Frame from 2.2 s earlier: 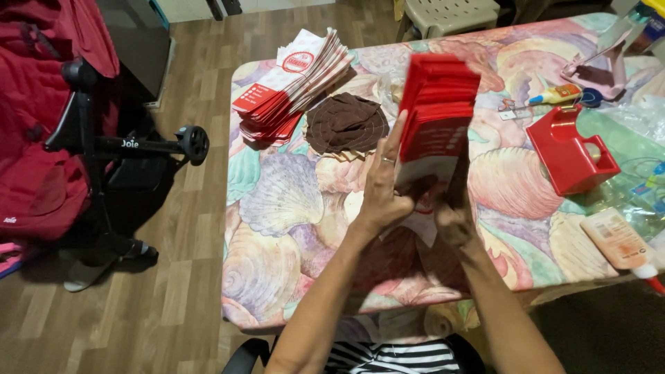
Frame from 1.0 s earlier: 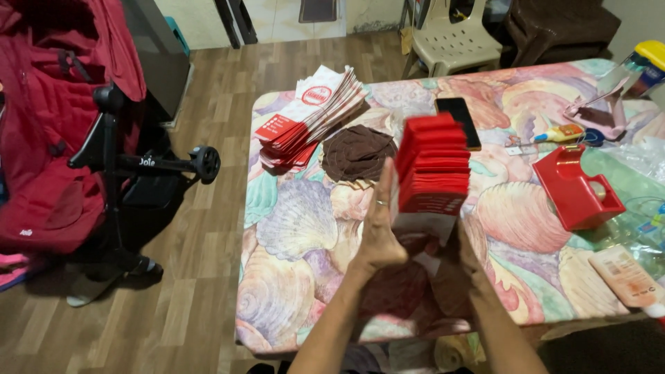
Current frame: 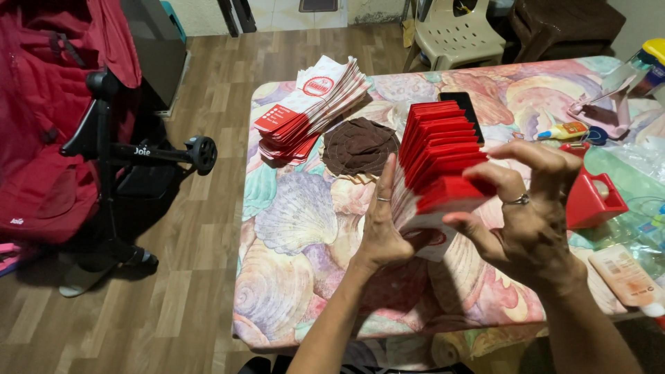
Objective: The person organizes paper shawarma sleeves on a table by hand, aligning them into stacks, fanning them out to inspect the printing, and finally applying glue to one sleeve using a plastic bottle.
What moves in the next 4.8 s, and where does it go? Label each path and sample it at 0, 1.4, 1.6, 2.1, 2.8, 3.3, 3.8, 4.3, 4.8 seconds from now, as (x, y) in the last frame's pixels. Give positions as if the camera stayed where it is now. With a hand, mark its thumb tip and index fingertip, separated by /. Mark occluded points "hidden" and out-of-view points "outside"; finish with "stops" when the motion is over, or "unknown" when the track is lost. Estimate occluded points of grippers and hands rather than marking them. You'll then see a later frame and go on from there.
stack of red and white paper shawarma sleeves: (436, 192) (442, 196) (444, 197) (447, 197) (447, 199) (447, 199) (447, 200) stops
left hand: (440, 233)/(388, 159) (445, 240)/(395, 162) (445, 241)/(396, 163) (446, 241)/(399, 164) (441, 239)/(402, 166) stops
right hand: (443, 222)/(472, 170) (508, 217)/(471, 158) (499, 215)/(463, 147) (497, 215)/(469, 133) (476, 160)/(473, 141) (469, 134)/(474, 128) (493, 185)/(467, 107) (471, 143)/(471, 120) (459, 135)/(456, 129)

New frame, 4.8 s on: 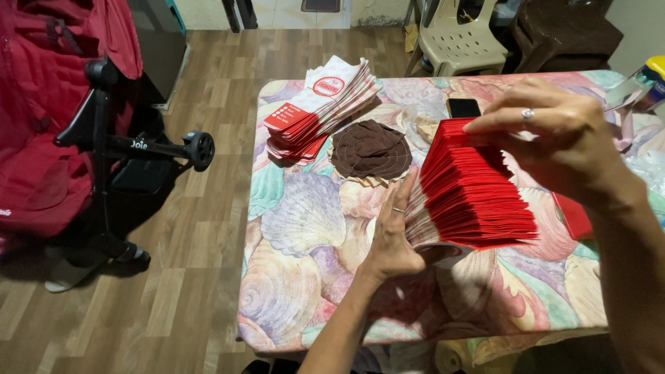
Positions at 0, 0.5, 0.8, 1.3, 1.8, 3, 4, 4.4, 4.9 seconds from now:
stack of red and white paper shawarma sleeves: (457, 206) (454, 206) (452, 202) (453, 197) (449, 207) (455, 191) (430, 231) (419, 221) (452, 231)
left hand: (439, 241)/(412, 171) (433, 244)/(412, 169) (438, 248)/(406, 161) (431, 234)/(420, 173) (433, 237)/(420, 171) (417, 233)/(419, 183) (424, 244)/(416, 231) (415, 240)/(411, 252) (462, 275)/(445, 239)
right hand: (473, 137)/(471, 131) (544, 204)/(485, 128) (663, 236)/(613, 176) (451, 230)/(443, 211) (441, 227)/(462, 199) (444, 213)/(465, 189) (434, 239)/(433, 231) (457, 245)/(457, 222) (450, 257)/(456, 232)

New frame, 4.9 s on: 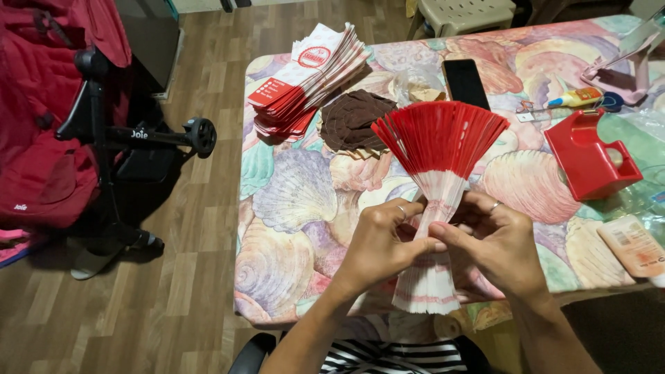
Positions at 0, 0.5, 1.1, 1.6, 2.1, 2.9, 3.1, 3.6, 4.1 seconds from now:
stack of red and white paper shawarma sleeves: (436, 203) (435, 202) (434, 202) (433, 195) (435, 184) (443, 177) (441, 184) (443, 180) (447, 183)
left hand: (446, 246)/(430, 211) (440, 233)/(428, 204) (430, 222)/(430, 204) (421, 217)/(418, 192) (405, 193)/(413, 168) (439, 218)/(408, 155) (447, 222)/(407, 148) (449, 218)/(403, 133) (447, 206)/(407, 134)
right hand: (435, 229)/(442, 203) (438, 227)/(442, 196) (430, 224)/(437, 192) (443, 209)/(450, 177) (467, 193)/(467, 155) (436, 221)/(466, 173) (424, 222)/(458, 182) (458, 234)/(519, 126) (430, 215)/(475, 161)

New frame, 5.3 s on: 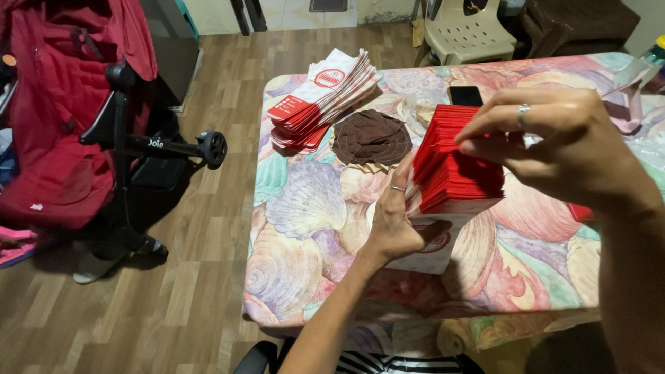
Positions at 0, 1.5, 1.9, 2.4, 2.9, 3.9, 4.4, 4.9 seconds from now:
stack of red and white paper shawarma sleeves: (447, 193) (450, 203) (446, 198) (448, 196) (454, 197) (463, 199) (458, 201) (455, 201)
left hand: (448, 226)/(414, 150) (452, 224)/(418, 162) (446, 224)/(415, 158) (451, 229)/(410, 151) (457, 232)/(425, 161) (456, 234)/(425, 166) stops
right hand: (460, 154)/(463, 144) (451, 141)/(438, 150) (457, 212)/(429, 119) (490, 265)/(493, 150) (431, 240)/(451, 194) (468, 147)/(467, 142) (470, 145)/(448, 148) (483, 149)/(477, 143)

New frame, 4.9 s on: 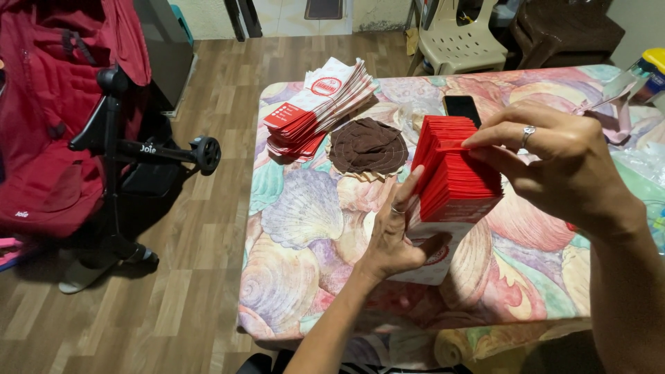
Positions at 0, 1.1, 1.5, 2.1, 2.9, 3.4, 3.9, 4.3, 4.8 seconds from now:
left hand: (446, 237)/(416, 170) (447, 236)/(414, 171) (448, 240)/(396, 163) (450, 246)/(409, 164) (455, 241)/(410, 162) (455, 252)/(416, 163) (449, 234)/(409, 160) (444, 231)/(415, 173) (448, 232)/(422, 169)
right hand: (474, 153)/(468, 147) (474, 237)/(475, 153) (464, 264)/(526, 132) (431, 238)/(461, 192) (465, 254)/(474, 148) (442, 244)/(481, 173) (431, 229)/(476, 186) (442, 229)/(490, 179) (442, 234)/(510, 173)

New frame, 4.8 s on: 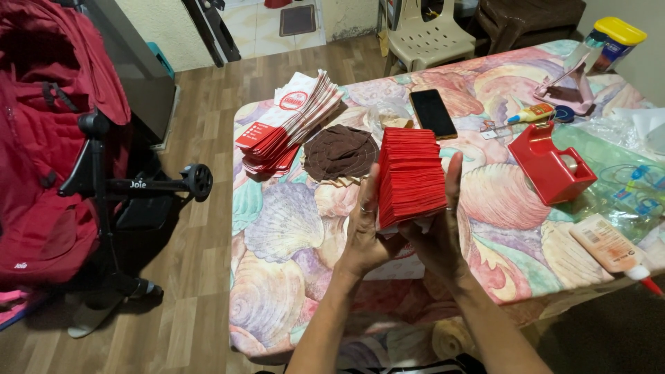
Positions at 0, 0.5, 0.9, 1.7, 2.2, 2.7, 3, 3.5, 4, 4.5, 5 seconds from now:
stack of red and white paper shawarma sleeves: (408, 205) (409, 204) (423, 215) (427, 243) (393, 233) (372, 227) (374, 228) (377, 235) (377, 244) (379, 244) (376, 234)
thin orange rubber band: (486, 126) (486, 126) (486, 126) (486, 126) (486, 126) (487, 128) (475, 144) (436, 183) (442, 180) (493, 152) (395, 163)
left hand: (413, 220)/(376, 165) (412, 221)/(375, 159) (405, 233)/(404, 220) (418, 237)/(417, 229) (389, 216)/(385, 206) (365, 214)/(361, 204) (364, 215)/(362, 203) (373, 228)/(371, 213) (379, 245)/(376, 218) (369, 244)/(375, 215) (368, 261)/(393, 192)
right hand: (405, 223)/(460, 156) (406, 194)/(426, 177) (430, 210)/(451, 166) (438, 239)/(439, 230) (453, 170)/(451, 175) (488, 122)/(490, 115) (483, 135)/(482, 126) (446, 182)/(439, 164) (451, 172)/(444, 161) (497, 160)/(480, 118) (397, 216)/(393, 173)

